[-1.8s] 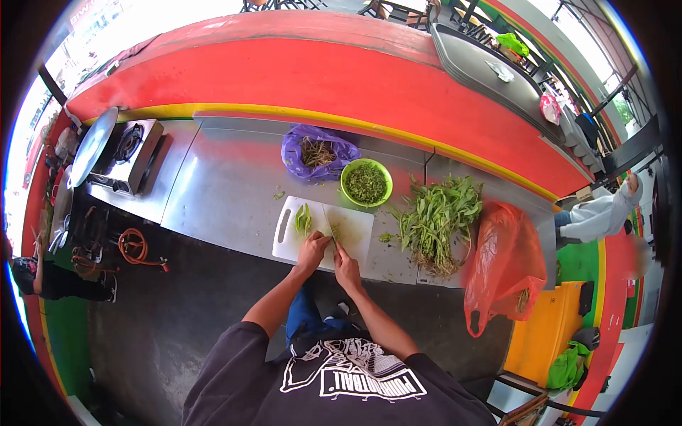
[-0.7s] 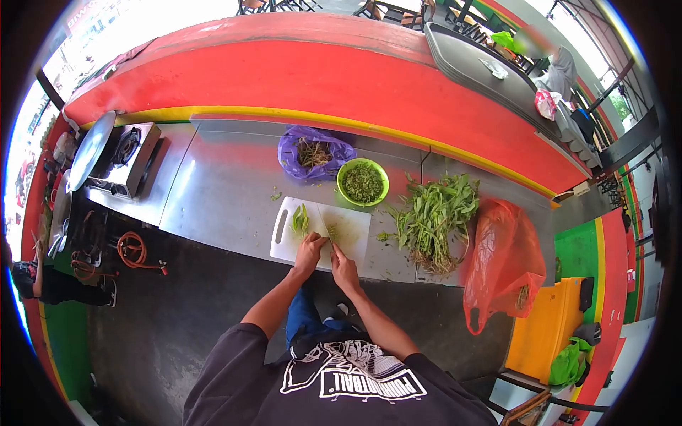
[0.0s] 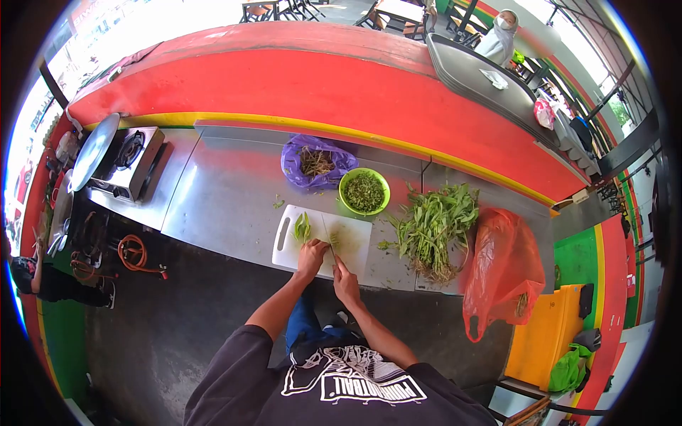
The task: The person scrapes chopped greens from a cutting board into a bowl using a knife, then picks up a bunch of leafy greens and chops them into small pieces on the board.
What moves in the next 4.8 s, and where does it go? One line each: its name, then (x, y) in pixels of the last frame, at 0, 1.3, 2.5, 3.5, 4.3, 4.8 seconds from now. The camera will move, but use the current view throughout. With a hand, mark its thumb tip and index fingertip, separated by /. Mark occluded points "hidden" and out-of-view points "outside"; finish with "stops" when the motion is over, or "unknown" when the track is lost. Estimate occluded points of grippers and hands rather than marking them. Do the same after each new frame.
left hand: (325, 246)/(328, 244) (324, 248)/(328, 244) (325, 247)/(328, 245) (326, 248)/(328, 246) (325, 248)/(328, 244) (296, 236)/(292, 230)

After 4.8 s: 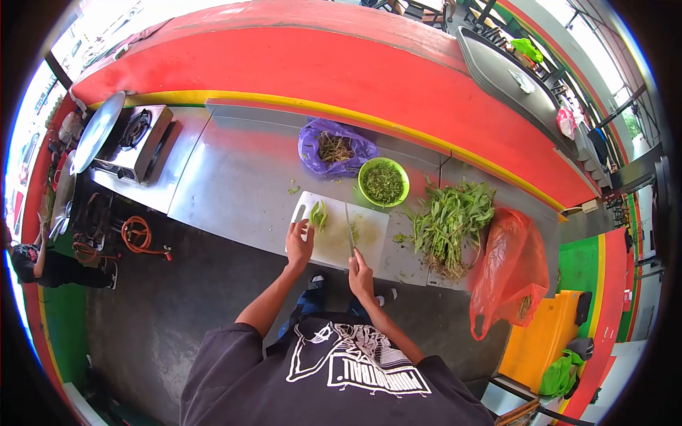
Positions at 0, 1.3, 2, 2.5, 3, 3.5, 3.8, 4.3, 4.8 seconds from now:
kitchen knife: (350, 231) (337, 228) (336, 226) (333, 227) (335, 226) (335, 224) (330, 226) (336, 226) (335, 226)
right hand: (351, 256)/(355, 246) (338, 251)/(343, 243) (337, 247)/(341, 238) (334, 250)/(339, 241) (336, 250)/(341, 243) (335, 246)/(339, 237) (332, 248)/(335, 239) (338, 249)/(342, 241) (337, 249)/(342, 241)

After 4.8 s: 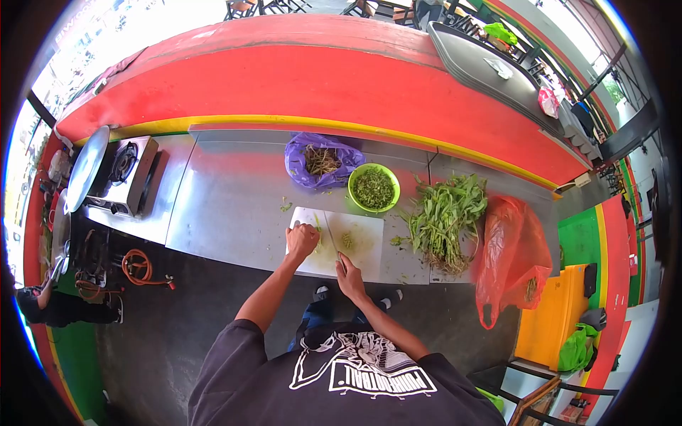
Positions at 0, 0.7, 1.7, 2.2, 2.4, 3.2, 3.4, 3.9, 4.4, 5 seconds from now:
kitchen knife: (331, 237) (331, 239) (328, 239) (323, 237) (328, 238) (326, 237) (326, 240) (322, 237) (345, 245) (352, 251)
left hand: (317, 232)/(314, 235) (309, 226)/(311, 218) (307, 243)/(316, 234) (298, 245)/(314, 237) (296, 246)/(313, 238) (301, 244)/(317, 234) (299, 244)/(315, 237) (302, 244)/(315, 237) (314, 239)/(321, 232) (318, 243)/(327, 237)
right hand: (336, 260)/(340, 252) (335, 264)/(339, 255) (331, 263)/(335, 254) (328, 259)/(332, 249) (331, 263)/(335, 254) (330, 259)/(333, 251) (331, 266)/(335, 257) (328, 258)/(331, 249) (346, 268)/(349, 258) (357, 279)/(358, 271)

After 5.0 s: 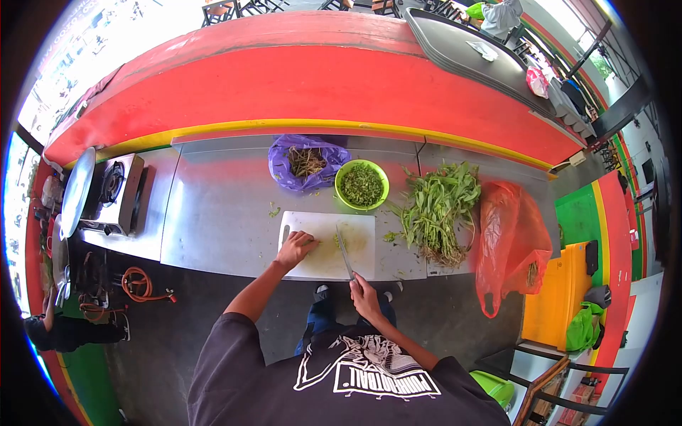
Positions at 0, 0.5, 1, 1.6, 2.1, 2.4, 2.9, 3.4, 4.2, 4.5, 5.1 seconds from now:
kitchen knife: (344, 252) (338, 258) (335, 260) (333, 257) (327, 251) (325, 247) (323, 248) (320, 243) stops
right hand: (352, 280)/(352, 271) (348, 282)/(351, 271) (344, 284)/(347, 273) (341, 278)/(343, 268) (338, 272)/(339, 261) (332, 263)/(333, 253) (330, 264)/(331, 253) (329, 264)/(329, 255) (324, 255)/(325, 246) (325, 260)/(325, 251) (333, 263)/(333, 254)

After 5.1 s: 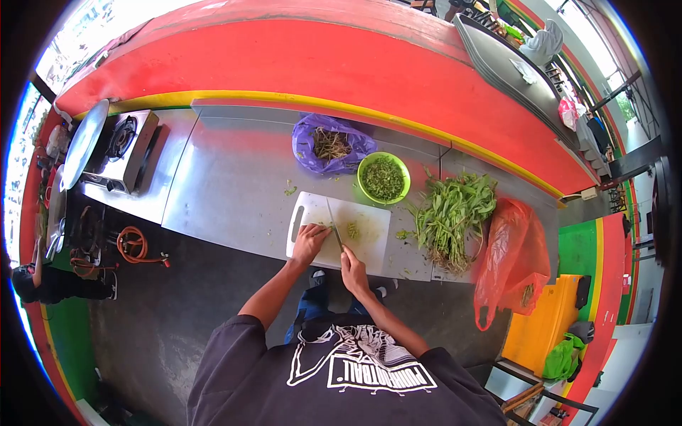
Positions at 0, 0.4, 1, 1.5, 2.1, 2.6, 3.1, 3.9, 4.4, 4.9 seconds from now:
kitchen knife: (335, 228) (342, 242) (339, 243) (337, 239) (333, 231) (329, 226) (329, 225) (328, 233) stops
right hand: (344, 253)/(345, 243) (352, 270)/(353, 255) (347, 267)/(346, 252) (347, 265)/(346, 250) (343, 255)/(342, 240) (338, 250)/(338, 235) (337, 248)/(337, 233) (336, 255)/(336, 241) stops

